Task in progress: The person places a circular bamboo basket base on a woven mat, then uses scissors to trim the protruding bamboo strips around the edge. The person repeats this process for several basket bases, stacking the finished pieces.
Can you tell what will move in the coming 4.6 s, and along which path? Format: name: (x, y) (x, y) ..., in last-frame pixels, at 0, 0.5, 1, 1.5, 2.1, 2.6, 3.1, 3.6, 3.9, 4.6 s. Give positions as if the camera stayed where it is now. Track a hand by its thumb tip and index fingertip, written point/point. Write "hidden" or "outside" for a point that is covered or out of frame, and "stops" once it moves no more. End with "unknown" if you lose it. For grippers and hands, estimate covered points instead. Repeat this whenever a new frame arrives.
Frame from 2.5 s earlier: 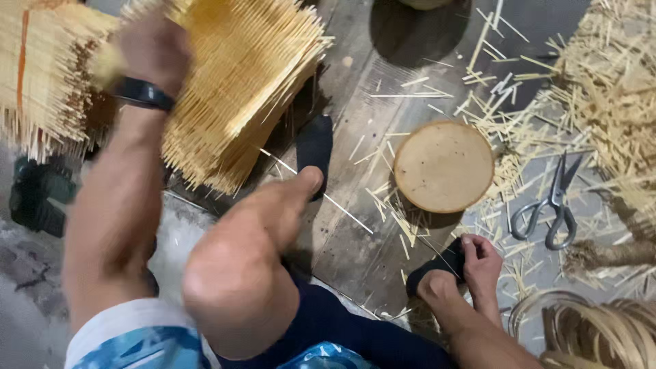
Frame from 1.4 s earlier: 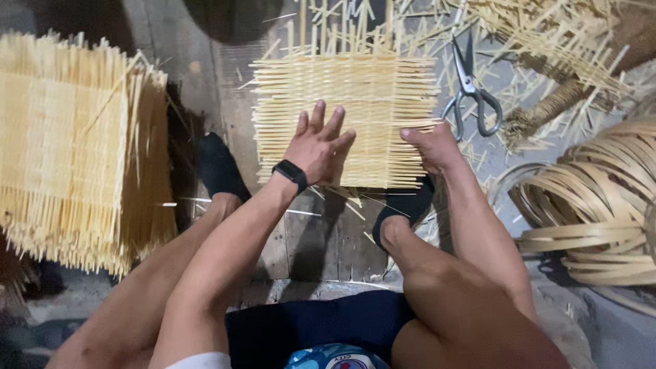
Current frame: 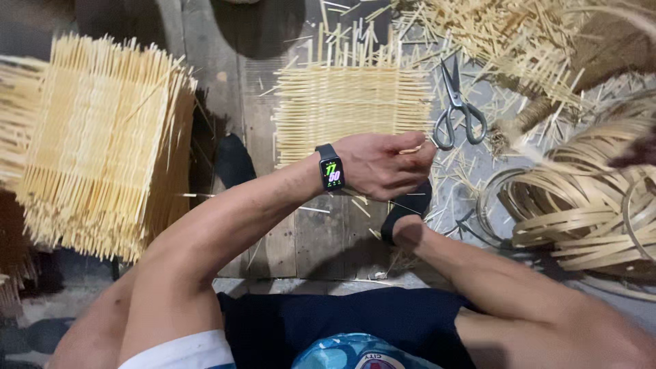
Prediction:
woven bamboo mat: (351, 113) (351, 113) (351, 113) (351, 113) (351, 113) (351, 113) (351, 113) (359, 101) (351, 88) (346, 95)
thin bamboo hoop: (533, 113) (366, 116) (356, 105) (343, 116) (346, 126) (348, 130) (348, 136) (361, 128) (350, 129) (349, 131)
left hand: (397, 176)/(408, 163) (297, 85)/(314, 97) (282, 94)/(302, 102) (288, 105)/(287, 102) (301, 125)/(296, 118) (302, 130)/(296, 123) (306, 130)/(298, 125) (347, 85)/(347, 82) (346, 86)/(343, 87) (327, 77)/(318, 66)
right hand: (594, 120)/(590, 124) (435, 71)/(423, 94) (433, 77)/(419, 100) (395, 107)/(396, 103) (394, 120)/(397, 116) (395, 123)/(398, 120) (392, 129)/(397, 123) (337, 166)/(330, 139) (350, 103)/(351, 92) (333, 75)/(340, 89)

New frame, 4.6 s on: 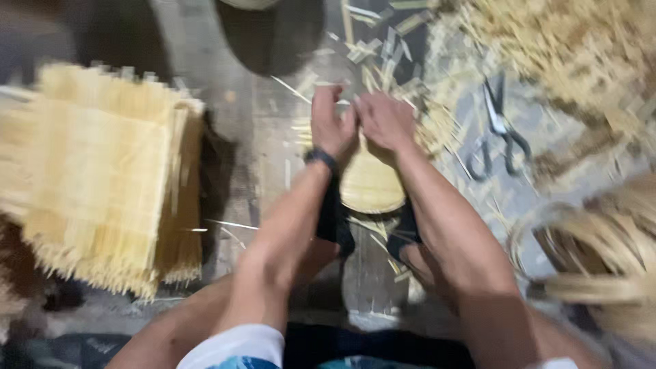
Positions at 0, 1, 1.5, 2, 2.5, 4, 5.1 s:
round wooden mold: hidden hidden (371, 148) (378, 148) (381, 142) (380, 157) (384, 172)
metal scissors: (498, 128) (498, 128) (484, 122) (485, 192) (442, 184) (433, 140) (422, 138)
woven bamboo mat: (371, 169) (425, 138) (430, 153) (439, 142) (430, 120) (388, 116) (381, 129)
left hand: (351, 103)/(341, 90) (391, 147)/(397, 129) (374, 163)/(354, 133) (394, 171)/(377, 119) (408, 168)/(375, 116) (373, 181)/(406, 136) (373, 179)/(406, 148)
right hand: (358, 98)/(365, 110) (534, 174)/(537, 169) (473, 156)/(492, 142) (469, 196)/(482, 202) (436, 179)/(457, 174) (446, 155)/(458, 161) (437, 153)/(455, 135)

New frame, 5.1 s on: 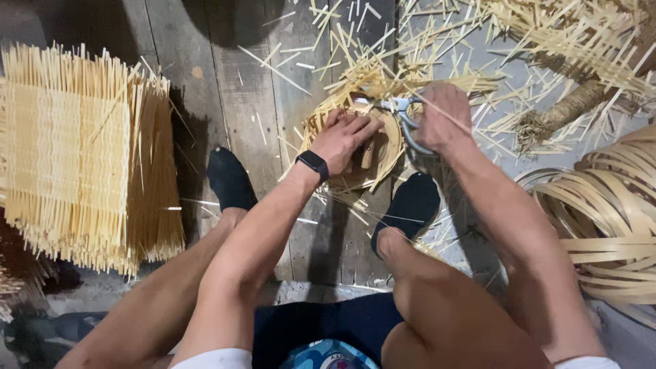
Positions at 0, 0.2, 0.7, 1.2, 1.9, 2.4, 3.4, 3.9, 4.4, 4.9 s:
round wooden mold: (361, 146) (359, 144) (358, 148) (345, 143) (349, 144) (347, 146) (352, 155) (347, 151) (359, 136) (358, 132)
metal scissors: (401, 108) (418, 113) (407, 116) (404, 110) (398, 120) (394, 116) (439, 83) stops
woven bamboo mat: (343, 100) (342, 101) (339, 113) (339, 105) hidden hidden hidden hidden hidden hidden
left hand: (351, 154)/(380, 120) (364, 166)/(335, 101) (356, 176)/(358, 114) (370, 157)/(323, 123) (343, 175)/(348, 117) (340, 166)/(365, 125) (371, 114)/(368, 107) (315, 124)/(308, 125) (308, 140)/(313, 140) (331, 164)/(331, 158)
right hand: (418, 123)/(436, 103) (434, 124)/(442, 115) (422, 129)/(443, 108) (417, 106)/(436, 86) (416, 121)/(426, 111) (411, 125)/(424, 113) (391, 152)/(393, 153) (390, 161)/(389, 158) (396, 161)/(387, 161) (391, 155)/(394, 155)

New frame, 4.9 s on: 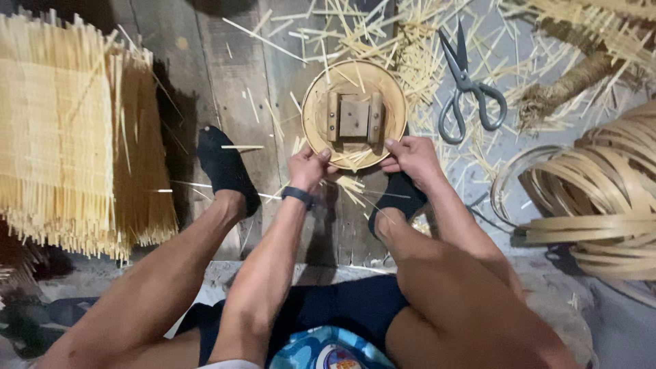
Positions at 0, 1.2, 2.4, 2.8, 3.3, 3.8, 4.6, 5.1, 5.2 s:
round wooden mold: (355, 115) (472, 91) (462, 102) (394, 80) (342, 87) (346, 85) hidden hidden hidden
woven bamboo mat: hidden (323, 92) outside hidden hidden hidden hidden hidden hidden
thin bamboo hoop: hidden (320, 92) outside hidden hidden hidden hidden hidden hidden
woven bamboo mat: (53, 123) (53, 123) (53, 123) (53, 123) (49, 105) (3, 33) (350, 83) (347, 67) (348, 67)
left hand: (326, 148)/(327, 142) (317, 84)/(297, 65) outside (339, 52)/(335, 55) (147, 112)/(68, 74) (56, 82)/(70, 91) (329, 139)/(355, 103) (331, 139)/(353, 99) (331, 131)/(354, 95)
right hand: (389, 138)/(392, 138) (442, 117)/(504, 71) (439, 119)/(488, 76) (458, 73)/(426, 58) (389, 99)/(379, 109) (406, 95)/(396, 106) (408, 103)/(407, 88) outside outside

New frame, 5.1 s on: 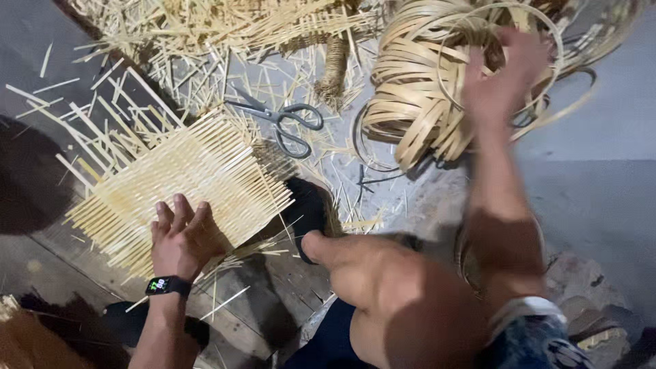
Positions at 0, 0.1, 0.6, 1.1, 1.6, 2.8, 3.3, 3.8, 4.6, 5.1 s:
woven bamboo mat: (179, 190) (181, 188) (185, 201) (185, 201) (185, 201) (185, 201) (186, 197) (181, 201) (193, 197) (216, 165)
thin bamboo hoop: (500, 59) (502, 61) (306, 112) (193, 208) (183, 196) (202, 190) (201, 201) (195, 200) (199, 196) hidden
left hand: (217, 246)/(206, 205) (214, 239)/(205, 201) (181, 163)/(188, 144) (75, 215)/(94, 235) (128, 223)/(123, 218) (162, 224)/(155, 221) (158, 176)/(145, 167) (154, 169)/(153, 165) (184, 168)/(154, 159) (210, 238)/(210, 223)
right hand: (476, 52)/(496, 34) (480, 97)/(502, 76) (370, 96)/(373, 94) (203, 116)/(238, 137) (224, 157)/(225, 147) (243, 151)/(243, 144) (234, 255)/(191, 223) (187, 201)/(164, 178) (193, 110)/(194, 107) (308, 134)/(314, 120)

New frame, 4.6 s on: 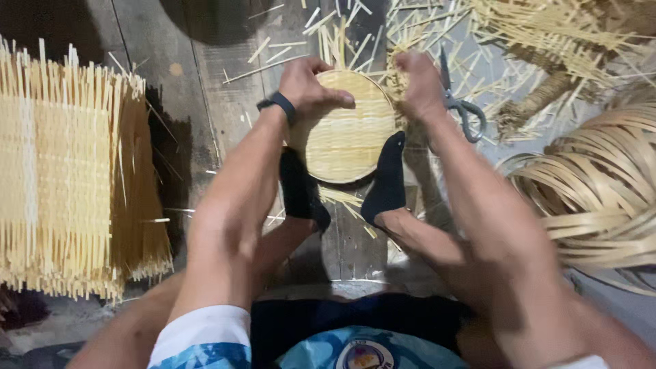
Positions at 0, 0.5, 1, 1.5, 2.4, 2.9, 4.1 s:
round wooden mold: hidden (332, 120) (332, 114) (328, 122) (347, 134) (341, 138) (331, 141)
metal scissors: (452, 103) (441, 111) (432, 123) (379, 137) (396, 118) (407, 118) (399, 112)
woven bamboo mat: (343, 125) (380, 114) (376, 104) (310, 88) (338, 88) (341, 94) (295, 121)
left hand: (351, 96)/(332, 71) (314, 166)/(327, 155) (364, 130)/(329, 105) (350, 150)/(342, 116) (347, 166)/(338, 104) (347, 170)/(350, 113) (328, 158)/(340, 123)
right hand: (404, 55)/(396, 53) (447, 144)/(459, 136) (434, 150)/(439, 142) (373, 150)/(384, 163) (411, 130)/(421, 115) (411, 133)/(428, 118) (415, 120)/(424, 114)

